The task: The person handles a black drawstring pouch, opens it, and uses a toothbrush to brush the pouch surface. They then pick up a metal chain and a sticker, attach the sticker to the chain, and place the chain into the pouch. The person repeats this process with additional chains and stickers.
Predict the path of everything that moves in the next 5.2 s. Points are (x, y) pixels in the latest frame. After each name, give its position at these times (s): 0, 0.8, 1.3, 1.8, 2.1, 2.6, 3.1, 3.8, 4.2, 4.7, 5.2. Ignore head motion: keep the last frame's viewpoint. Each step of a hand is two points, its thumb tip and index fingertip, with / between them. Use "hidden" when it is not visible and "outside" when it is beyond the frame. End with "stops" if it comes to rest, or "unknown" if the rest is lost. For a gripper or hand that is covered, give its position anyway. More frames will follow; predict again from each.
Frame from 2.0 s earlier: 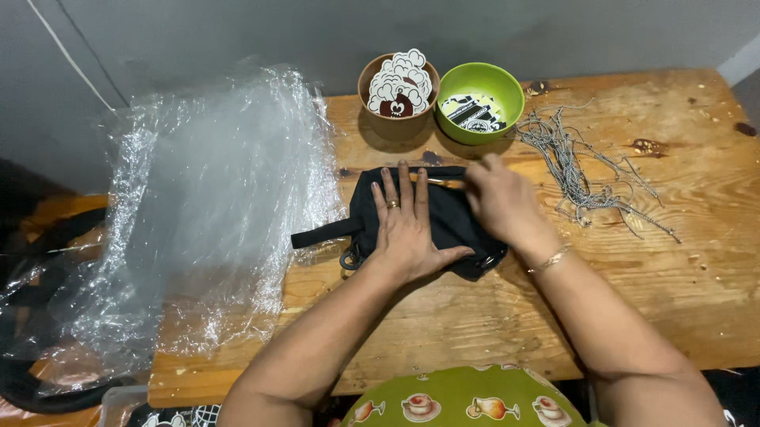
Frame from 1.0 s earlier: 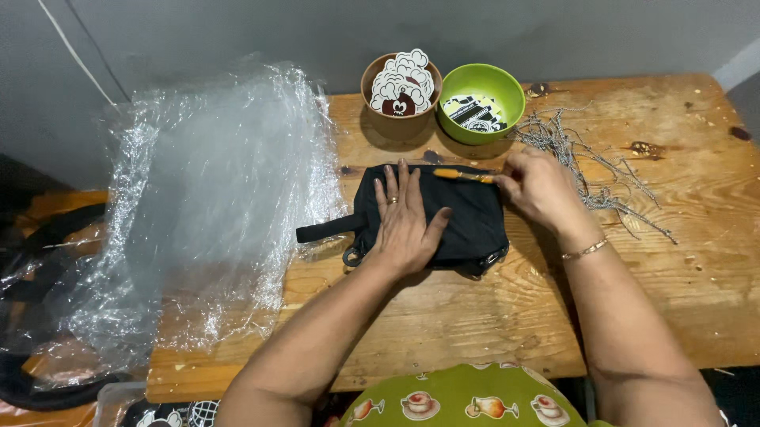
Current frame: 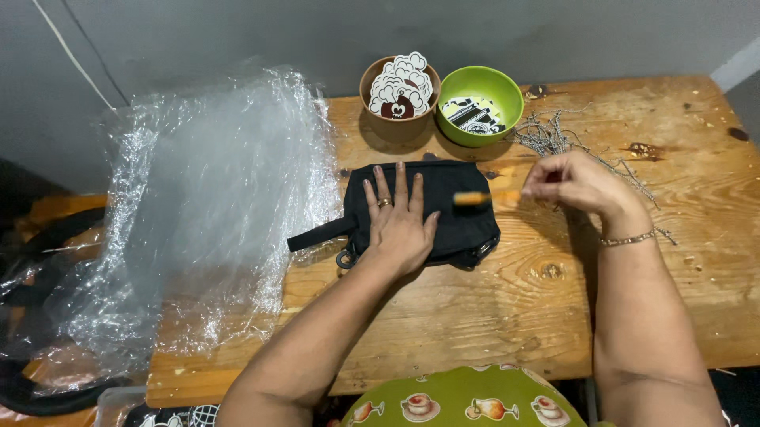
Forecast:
black fabric pouch with strap: (423, 213) (422, 213) (427, 215) (432, 217) (432, 217) (430, 217) (438, 219) stops
orange toothbrush: (508, 196) (499, 198) (501, 179) (498, 168) (502, 162) (443, 203) (529, 192) (493, 169) (532, 182) (534, 185) (532, 172)
left hand: (439, 213)/(419, 174) (432, 224)/(414, 171) (444, 233)/(418, 168) (459, 232)/(444, 177) (454, 225)/(416, 180) (392, 173)/(381, 154) (432, 209)/(408, 171) (453, 229)/(407, 176) stops
right hand: (525, 196)/(525, 198) (512, 195)/(518, 199) (512, 186)/(519, 188) (515, 175)/(522, 176) (518, 168)/(523, 169) (448, 206)/(455, 202) (551, 192)/(556, 201) (506, 176)/(515, 176) (551, 182)/(565, 192) (556, 185)/(566, 195) (546, 173)/(559, 182)

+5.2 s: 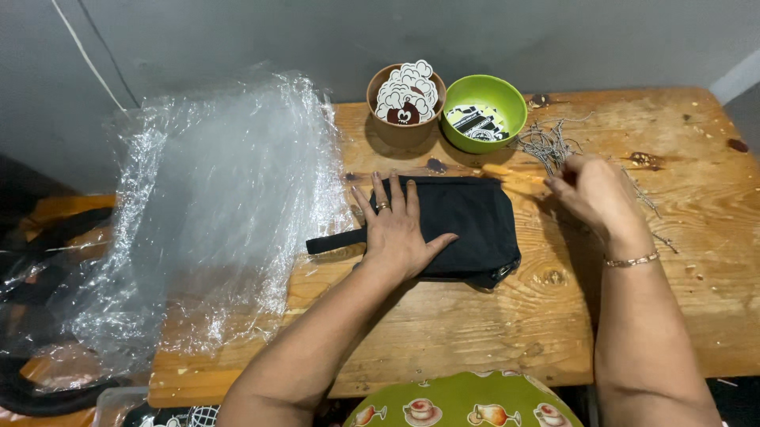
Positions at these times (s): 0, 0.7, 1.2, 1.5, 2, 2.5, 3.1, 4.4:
black fabric pouch with strap: (442, 229) (442, 229) (443, 227) (442, 226) (436, 221) (436, 223) (438, 224) (441, 245)
orange toothbrush: (534, 179) (491, 240) (519, 225) (524, 236) (526, 207) (536, 174) (466, 197) (475, 188)
left hand: (458, 233)/(409, 179) (457, 221)/(410, 178) (455, 228)/(413, 181) (456, 229)/(411, 179) (450, 227)/(405, 175) (450, 229)/(406, 175) (450, 238)/(403, 161) (460, 247)/(433, 196)
right hand: (548, 181)/(561, 190) (503, 240)/(513, 242) (539, 223)/(535, 222) (546, 229)/(550, 233) (543, 205)/(543, 211) (551, 179)/(558, 184) (471, 200)/(477, 194) (482, 191)/(489, 183)

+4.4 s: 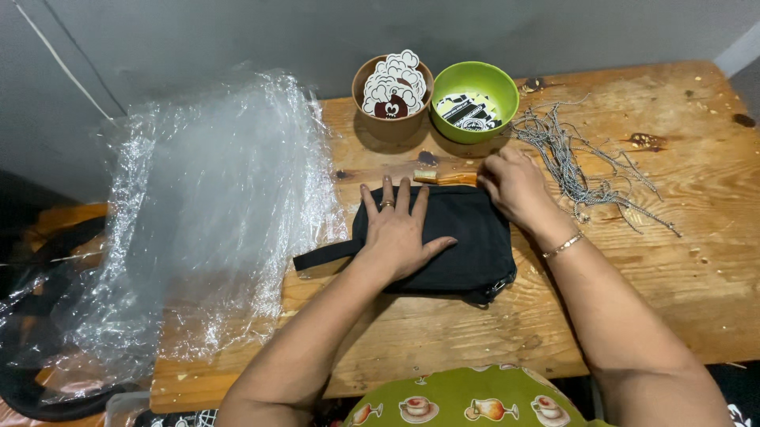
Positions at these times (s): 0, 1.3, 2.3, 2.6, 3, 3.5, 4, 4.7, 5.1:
black fabric pouch with strap: (435, 240) (429, 221) (434, 221) (434, 217) (437, 214) (431, 229) (432, 233) (454, 261) (455, 260)
left hand: (454, 241)/(425, 190) (429, 253)/(422, 231) (408, 216)/(400, 210) (418, 215)/(412, 207) (431, 214)/(419, 212) (456, 222)/(440, 219) (453, 217)/(440, 222) (406, 217)/(398, 207) (418, 212)/(411, 205)
right hand: (477, 181)/(484, 173) (466, 267)/(468, 240) (483, 201)/(490, 190) (477, 200)/(492, 169) (497, 181)/(504, 153) (485, 207)/(478, 195) (471, 223)/(472, 208) (488, 214)/(491, 217) (446, 228)/(451, 201)

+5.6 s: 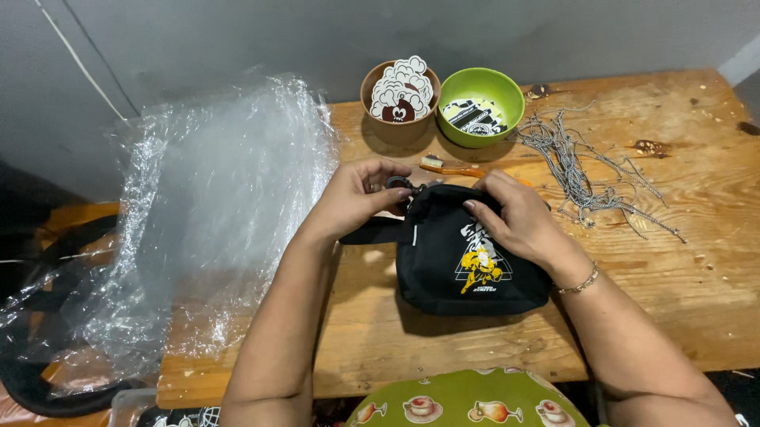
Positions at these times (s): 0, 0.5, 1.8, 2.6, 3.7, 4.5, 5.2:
black fabric pouch with strap: (471, 251) (468, 253) (475, 268) (473, 295) (472, 304) stops
left hand: (408, 195)/(411, 170) (415, 190)/(421, 173) (451, 245)/(451, 200) (439, 260)/(435, 211) (435, 269)/(434, 256) (437, 253)/(436, 247) (436, 247)/(436, 226)
right hand: (472, 204)/(472, 197) (462, 209)/(454, 199) (459, 238)/(460, 201) (483, 234)/(477, 242) (490, 260)/(473, 260) (461, 277)/(462, 272) (452, 264)/(459, 249)

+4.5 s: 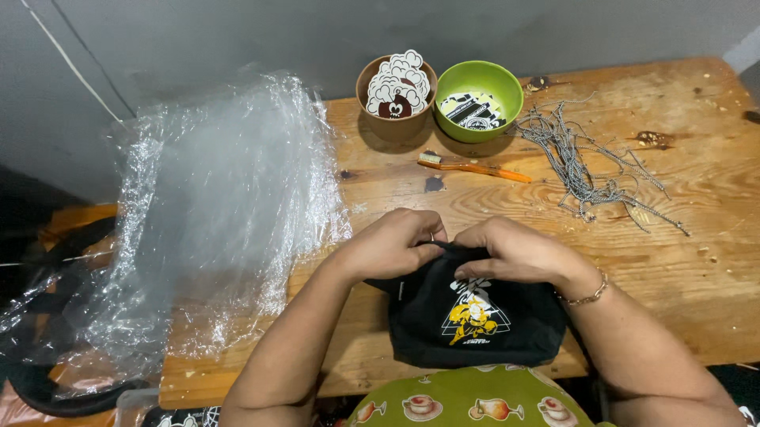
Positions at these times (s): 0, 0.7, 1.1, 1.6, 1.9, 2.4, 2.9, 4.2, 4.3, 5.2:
black fabric pouch with strap: (475, 306) (473, 302) (476, 309) (477, 310) (460, 293) (450, 254) (440, 247) (445, 255) (446, 255) (447, 263)
left hand: (436, 251)/(435, 245) (435, 245)/(435, 223) (438, 260)/(433, 245) (440, 268)/(443, 251) (431, 239)/(435, 225) (420, 216)/(420, 203) (410, 217)/(392, 196) (457, 234)/(446, 189) (456, 234)/(447, 192) (456, 211)/(448, 200)
right hand: (461, 275)/(462, 269) (452, 262)/(459, 247) (455, 265)/(455, 253) (459, 276)/(450, 262) (457, 271)/(453, 250) (487, 211)/(494, 169) (472, 221)/(474, 172) (469, 201)/(461, 183) (466, 199)/(459, 184) (476, 218)/(460, 195)

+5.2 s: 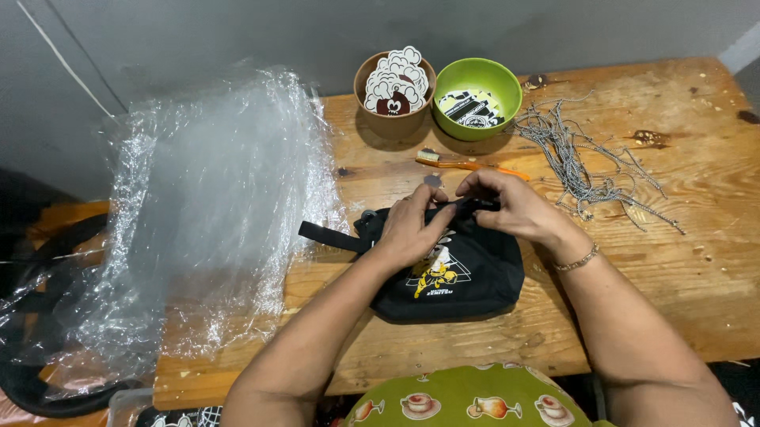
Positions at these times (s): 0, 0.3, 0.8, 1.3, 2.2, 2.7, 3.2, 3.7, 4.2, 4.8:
black fabric pouch with strap: (444, 261) (441, 253) (443, 254) (441, 253) (442, 255) (443, 254) (442, 256) (440, 253) (441, 254) (457, 271)
left hand: (453, 208)/(446, 198) (453, 214)/(441, 197) (448, 199)/(450, 185) (454, 218)/(439, 206) (457, 221)/(446, 214) (459, 218)/(459, 198) (456, 215)/(457, 203) (446, 209)/(433, 196) (423, 222)/(403, 205) (423, 235)/(407, 225)
right hand: (473, 215)/(457, 192) (467, 224)/(463, 194) (469, 216)/(464, 189) (473, 206)/(474, 189) (474, 198)/(471, 187) (477, 196)/(472, 185) (490, 201)/(485, 191) (463, 206)/(461, 171) (464, 218)/(461, 172) (456, 240)/(452, 206)

